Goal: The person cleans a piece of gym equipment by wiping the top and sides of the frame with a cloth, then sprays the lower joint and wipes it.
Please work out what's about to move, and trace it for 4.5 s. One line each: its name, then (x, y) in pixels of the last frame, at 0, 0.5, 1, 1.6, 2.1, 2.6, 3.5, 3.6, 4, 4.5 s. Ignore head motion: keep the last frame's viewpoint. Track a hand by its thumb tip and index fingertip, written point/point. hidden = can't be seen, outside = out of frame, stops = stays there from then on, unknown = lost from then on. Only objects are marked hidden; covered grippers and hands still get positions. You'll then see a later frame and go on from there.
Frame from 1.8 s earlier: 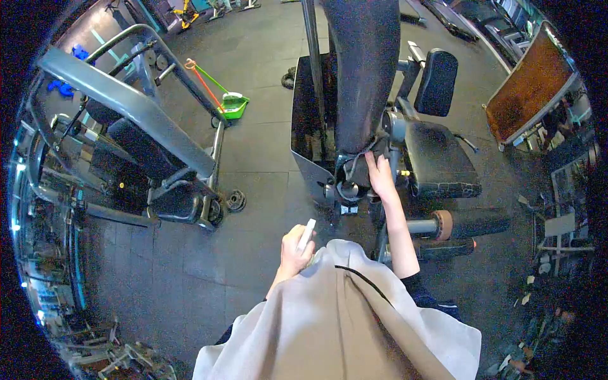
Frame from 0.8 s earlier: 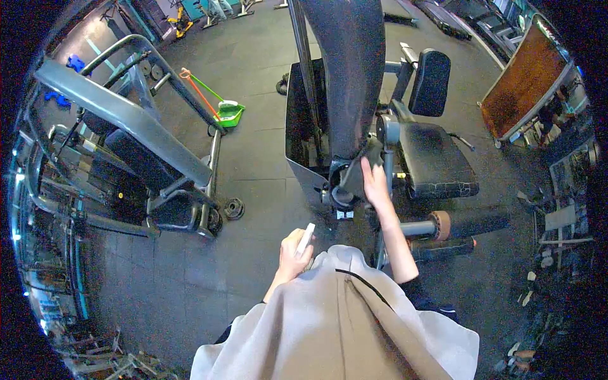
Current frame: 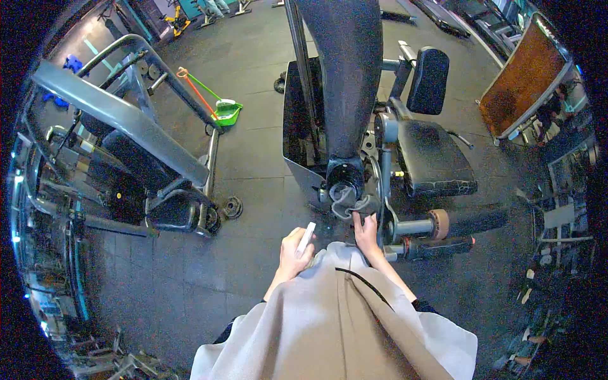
dark gray cloth: (351, 201) (356, 163) (354, 201) (359, 162) (359, 184) (363, 173) (357, 189) (357, 183) (359, 160) (357, 194)
right hand: (355, 212)/(356, 209) (360, 152)/(364, 166) (355, 206)/(360, 205) (362, 150)/(365, 157) (357, 197)/(361, 193) (363, 181)/(364, 180) (351, 203)/(357, 196) (356, 194)/(360, 188) (365, 148)/(363, 164) (352, 208)/(358, 206)

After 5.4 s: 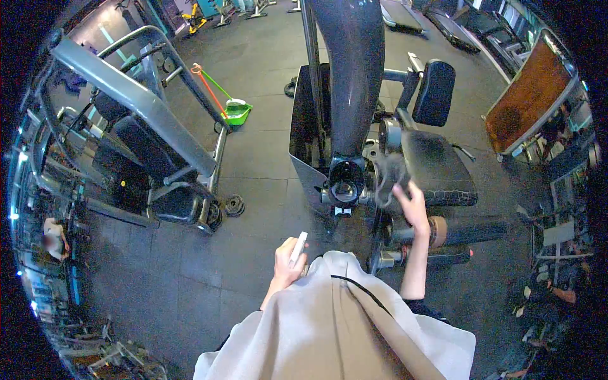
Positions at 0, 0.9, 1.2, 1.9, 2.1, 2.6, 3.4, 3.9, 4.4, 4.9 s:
dark gray cloth: (390, 179) (412, 193) (404, 188) (353, 160) (352, 162) (351, 165) (347, 161) (346, 168) (344, 181) (340, 158)
clear spray bottle with white nozzle: (296, 253) (306, 262) (309, 262) (256, 226) (244, 221) (257, 214) (270, 219) (272, 219) (263, 215) (270, 217)
left hand: (302, 255)/(304, 247) (312, 260)/(312, 254) (313, 260)/(313, 253) (260, 225)/(262, 220) (249, 221)/(252, 216) (261, 216)/(264, 210) (275, 219)/(277, 214) (276, 221)/(279, 215) (267, 216)/(270, 210) (274, 217)/(277, 211)
right hand: (395, 188)/(396, 184) (420, 198)/(424, 193) (419, 189)/(415, 185) (337, 168)/(346, 154) (347, 167)/(352, 152) (338, 175)/(333, 156) (333, 170)/(335, 154) (324, 180)/(331, 156) (330, 194)/(324, 175) (333, 165)/(341, 151)

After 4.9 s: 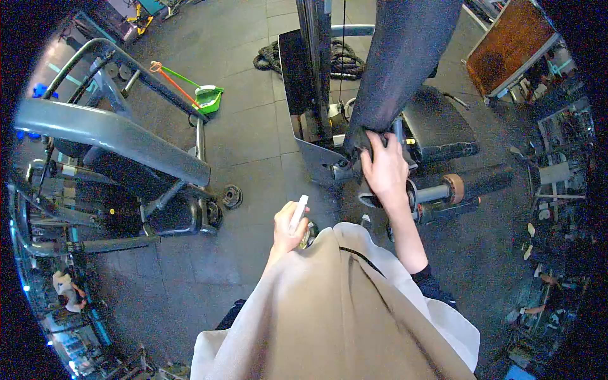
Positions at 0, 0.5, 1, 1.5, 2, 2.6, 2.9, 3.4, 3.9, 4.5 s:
dark gray cloth: (372, 142) (387, 177) (371, 145) (387, 173) (376, 145) (388, 173) (376, 148) (385, 171) (384, 161) (384, 169)
right hand: (365, 151)/(371, 134) (368, 193)/(355, 178) (368, 153)/(365, 132) (373, 197)/(358, 186) (372, 155)/(368, 136) (375, 198)/(360, 189) (372, 159)/(368, 142) (367, 189)/(358, 176) (367, 174)/(363, 158) (368, 190)/(358, 180)

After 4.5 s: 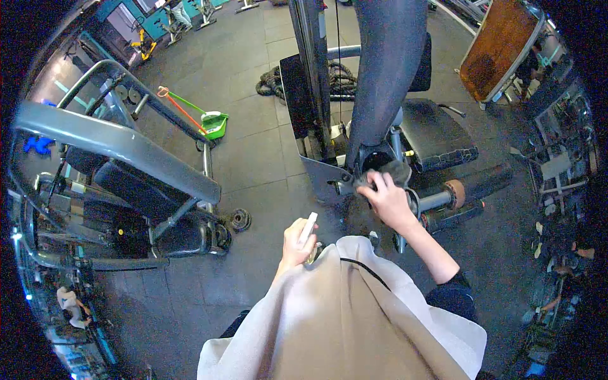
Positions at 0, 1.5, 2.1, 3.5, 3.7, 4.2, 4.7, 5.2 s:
dark gray cloth: (385, 176) (378, 152) (392, 185) (432, 218) (434, 213) (417, 216) (418, 222) (392, 231)
clear spray bottle with white nozzle: (307, 235) (300, 236) (306, 237) (308, 231) (315, 231) (309, 236) (313, 236) (319, 227)
left hand: (312, 237)/(314, 229) (304, 237)/(306, 230) (310, 239)/(313, 232) (313, 233)/(315, 225) (318, 231)/(320, 223) (313, 238)/(315, 231) (317, 237)/(319, 230) (327, 218)/(331, 213)
right hand: (372, 197)/(362, 187) (372, 160)/(369, 144) (377, 209)/(370, 203) (450, 208)/(451, 195) (449, 210)/(450, 196) (441, 206)/(439, 194) (436, 213)/(435, 200) (404, 213)/(398, 210)

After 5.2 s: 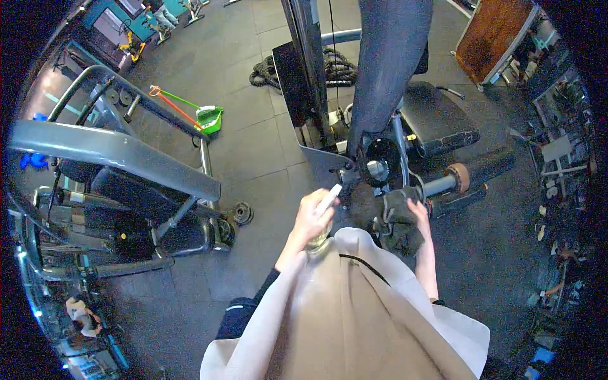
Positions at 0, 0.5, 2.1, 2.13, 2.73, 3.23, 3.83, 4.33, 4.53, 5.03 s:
dark gray cloth: (398, 218) (382, 224) (348, 179) (351, 183) (342, 154) (351, 192) (343, 150) hidden hidden hidden
clear spray bottle with white nozzle: (322, 218) (331, 202) (253, 221) (253, 221) (267, 209) (266, 212) stops
left hand: (330, 209)/(334, 203) (345, 174)/(349, 182) (255, 212)/(261, 206) (255, 211)/(261, 205) (268, 200)/(277, 191) (268, 202)/(275, 194) (262, 208)/(268, 199) (261, 209)/(268, 201) (263, 206)/(270, 200) (264, 211)/(271, 204)
right hand: (409, 200)/(404, 196) (391, 206)/(388, 202) (337, 178)/(341, 167) (339, 179)/(345, 166) (327, 157)/(332, 140) (335, 187)/(334, 171) (333, 159)/(338, 147) unknown

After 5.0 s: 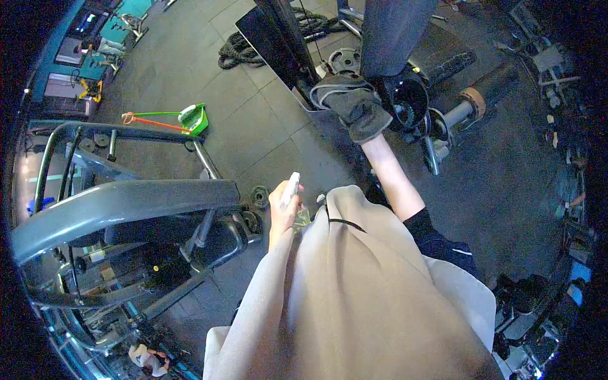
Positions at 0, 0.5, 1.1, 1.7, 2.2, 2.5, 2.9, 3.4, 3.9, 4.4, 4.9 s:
clear spray bottle with white nozzle: (296, 201) (300, 195) (308, 199) (314, 191) (311, 187) (309, 196) (312, 198) (296, 194) (303, 208) (301, 197) (312, 203)
left hand: (297, 197)/(301, 187) (301, 190)/(307, 181) (311, 195)/(314, 184) (322, 193)/(317, 177) (327, 189)/(311, 172) (322, 199)/(307, 175) (312, 194)/(306, 181) (305, 188)/(297, 184) (311, 200)/(304, 199) (311, 190)/(306, 189) (322, 196)/(318, 195)

